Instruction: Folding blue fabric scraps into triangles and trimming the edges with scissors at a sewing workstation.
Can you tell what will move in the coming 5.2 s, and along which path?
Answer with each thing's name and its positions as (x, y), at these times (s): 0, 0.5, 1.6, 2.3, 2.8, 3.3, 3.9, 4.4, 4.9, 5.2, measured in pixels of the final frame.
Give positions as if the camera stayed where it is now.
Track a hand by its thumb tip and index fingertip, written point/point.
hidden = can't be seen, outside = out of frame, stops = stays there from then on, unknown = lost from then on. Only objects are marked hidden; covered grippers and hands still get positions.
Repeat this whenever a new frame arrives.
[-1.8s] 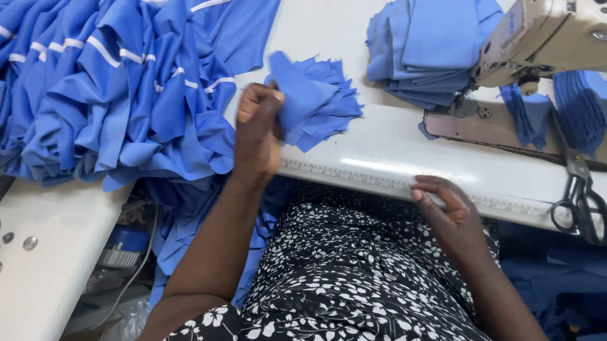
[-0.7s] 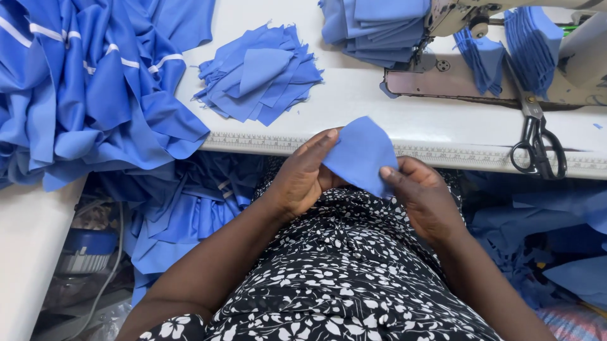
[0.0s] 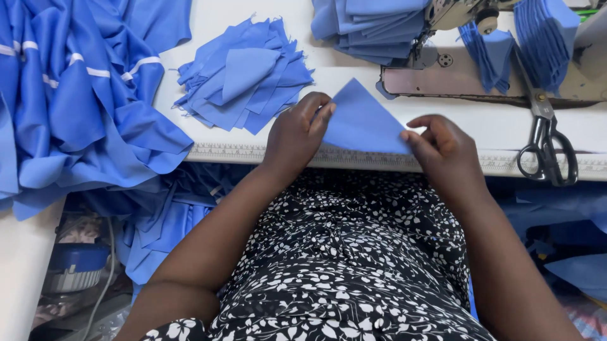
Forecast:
blue fabric scrap: (360, 123) (340, 108) (358, 106) (358, 106) (358, 106) (358, 106) hidden hidden hidden hidden
blue fabric scrap: (247, 69) (247, 69) (247, 69) (245, 66) (390, 166) (375, 140) (367, 121) (365, 118) (367, 121) (375, 126)
left hand: (334, 107)/(330, 103) (320, 113)/(315, 91) (266, 94)/(246, 80) (230, 76)/(220, 86) (374, 173)/(370, 124) (343, 114)/(333, 132) (340, 114)/(329, 119) (338, 109)/(327, 112) (390, 166)/(385, 112) (360, 139)/(364, 119)
right hand: (406, 136)/(408, 128) (379, 129)/(385, 118) (409, 154)/(423, 120) (395, 167)/(392, 153) (406, 156)/(398, 141) (411, 147)/(406, 139) (405, 126)/(412, 121) (399, 128)/(411, 117) (405, 132)/(415, 124) (430, 125)/(438, 124)

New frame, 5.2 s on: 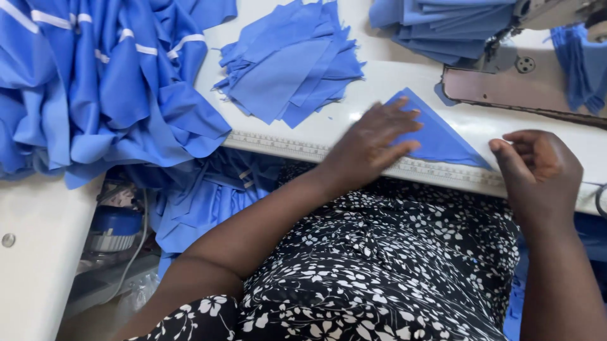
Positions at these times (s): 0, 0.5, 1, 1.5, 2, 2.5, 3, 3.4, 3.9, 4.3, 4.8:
blue fabric scrap: (432, 137) (420, 130) (420, 130) hidden hidden hidden hidden hidden hidden hidden hidden
blue fabric scrap: (277, 76) (291, 72) (412, 206) (430, 118) (416, 123) (428, 132) (416, 127) (416, 127) hidden hidden hidden
blue fabric scrap: hidden hidden (282, 38) (282, 38) (282, 38) (282, 38) (283, 36) (367, 96) (422, 135) (419, 128) (429, 130)
left hand: (413, 151)/(421, 129) (283, 60)/(287, 61) (397, 219)/(411, 195) (403, 104)/(390, 106) (390, 115)/(383, 95) (418, 173)/(430, 125) (285, 58)/(285, 58) (365, 112)/(392, 98) (401, 110)/(400, 103) (399, 105)/(388, 105) (425, 172)/(433, 115)
right hand: (497, 142)/(506, 142) (503, 143)/(508, 145) (426, 213)/(421, 209) (469, 141)/(477, 153) (458, 143)/(471, 155) (474, 152)/(504, 151) (504, 132)/(513, 138) (464, 170)/(499, 131) (473, 157)/(470, 155) (461, 146)/(469, 148) (459, 148)/(483, 142)

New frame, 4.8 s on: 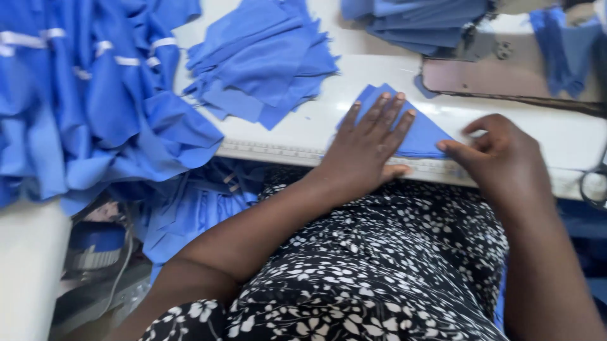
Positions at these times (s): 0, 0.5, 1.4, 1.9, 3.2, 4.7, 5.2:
blue fabric scrap: (266, 71) (269, 70) (390, 163) (404, 128) (398, 129) hidden hidden
blue fabric scrap: hidden hidden hidden hidden (253, 59) (402, 127) (402, 134)
black-handled scissors: (598, 175) (598, 175) (598, 175) (598, 175) (598, 175) (598, 175) outside
left hand: (408, 171)/(412, 114) (258, 111)/(269, 88) (376, 134)/(365, 128) (381, 99)/(367, 104) (218, 25)/(221, 28) (372, 112)/(367, 99) (416, 172)/(432, 128)
right hand: (439, 146)/(463, 138) (466, 133)/(475, 138) (446, 181)/(433, 172) (447, 143)/(455, 151) (488, 142)/(495, 142) (446, 146)/(457, 144) (580, 155)/(596, 150)

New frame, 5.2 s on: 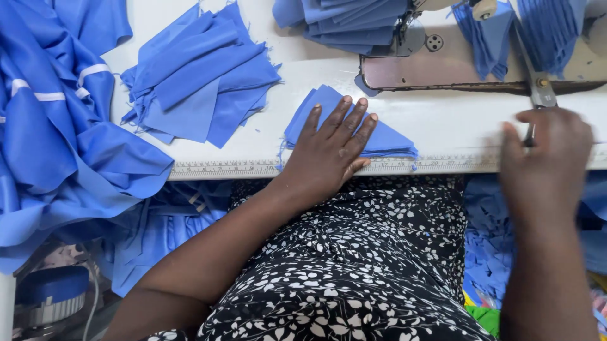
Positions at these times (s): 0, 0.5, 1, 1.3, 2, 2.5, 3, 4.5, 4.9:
blue fabric scrap: (349, 128) (347, 129) (340, 122) (337, 119) (338, 115) (338, 113) (339, 116) (334, 114) (328, 115)
black-handled scissors: (543, 97) (546, 172) (473, 233) (466, 212) (454, 190) (443, 172) (424, 166) (375, 126) (377, 134)
left hand: (368, 162)/(375, 119) (370, 164)/(369, 124) (365, 177)/(382, 152) (363, 178)/(383, 152) (350, 166)/(384, 154) (350, 171)/(359, 147) (351, 170)/(363, 142) stops
right hand: (508, 127)/(519, 121) (514, 198)/(534, 216) (471, 285)/(502, 288) (458, 267)/(511, 268) (465, 236)/(504, 248) (442, 233)/(490, 223) (435, 216)/(480, 229) (391, 182)/(418, 189) (391, 185)/(424, 194)

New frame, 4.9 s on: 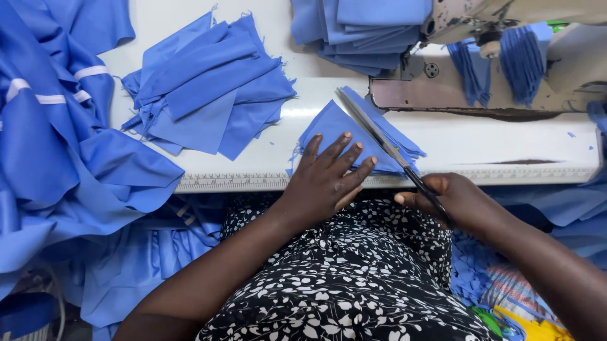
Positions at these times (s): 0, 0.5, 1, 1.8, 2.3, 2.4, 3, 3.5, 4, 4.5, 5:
blue fabric scrap: (341, 134) (370, 154) (364, 149) (365, 150) (362, 157) (362, 157) (363, 163) (365, 160) (372, 166) (370, 169) (419, 157)
black-handled scissors: (396, 156) (504, 249) (451, 225) (420, 190) (400, 168) (400, 169) (390, 161) (422, 193) (515, 227) (560, 159) outside
left hand: (361, 186)/(374, 161) (385, 164)/(361, 168) (353, 184)/(357, 175) (352, 193)/(367, 168) (352, 193)/(367, 168) (352, 191)/(367, 168) (351, 193)/(366, 170) (356, 188)/(369, 166) (361, 186)/(375, 166) (356, 142)/(332, 120) (416, 148)/(408, 137)
right hand: (395, 200)/(426, 209) (475, 265)/(459, 285) (452, 267)/(485, 272) (417, 229)/(453, 241) (395, 214)/(433, 219) (397, 211)/(423, 220) (387, 202)/(411, 208) (412, 206)/(414, 231) (482, 249)/(464, 256) (524, 182)/(537, 203) (448, 188)/(466, 138)

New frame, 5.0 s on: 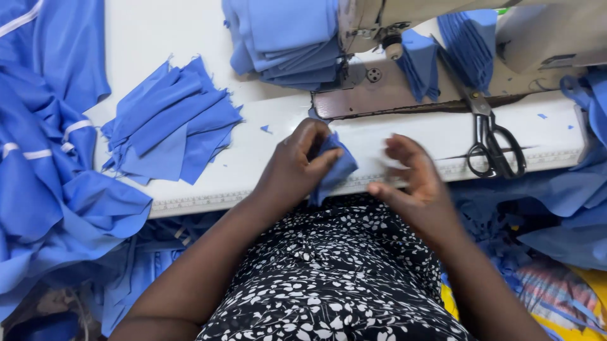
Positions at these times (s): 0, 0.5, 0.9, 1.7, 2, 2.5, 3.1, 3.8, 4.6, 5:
blue fabric scrap: (334, 163) (437, 86) (419, 68) (413, 70) stops
blue fabric scrap: hidden hidden hidden (153, 102) (153, 102) (161, 115) (152, 110) (335, 194) (304, 170) (302, 158)
left hand: (338, 154)/(329, 144) (295, 142)/(287, 121) (295, 141)/(290, 133) (127, 112)/(104, 116) (111, 130)/(101, 132) (134, 145)/(128, 134) (134, 131)/(125, 134) (298, 219)/(303, 183) (274, 162)/(272, 161) (270, 160)/(263, 145)
right hand: (372, 189)/(391, 138) (458, 75)/(462, 67) (422, 35)/(429, 36) (313, 167)/(318, 154) (311, 166)/(317, 151) (316, 162)/(321, 150) (317, 162)/(320, 150) (311, 182)/(302, 169) (327, 188)/(323, 172) (326, 163)/(335, 151)

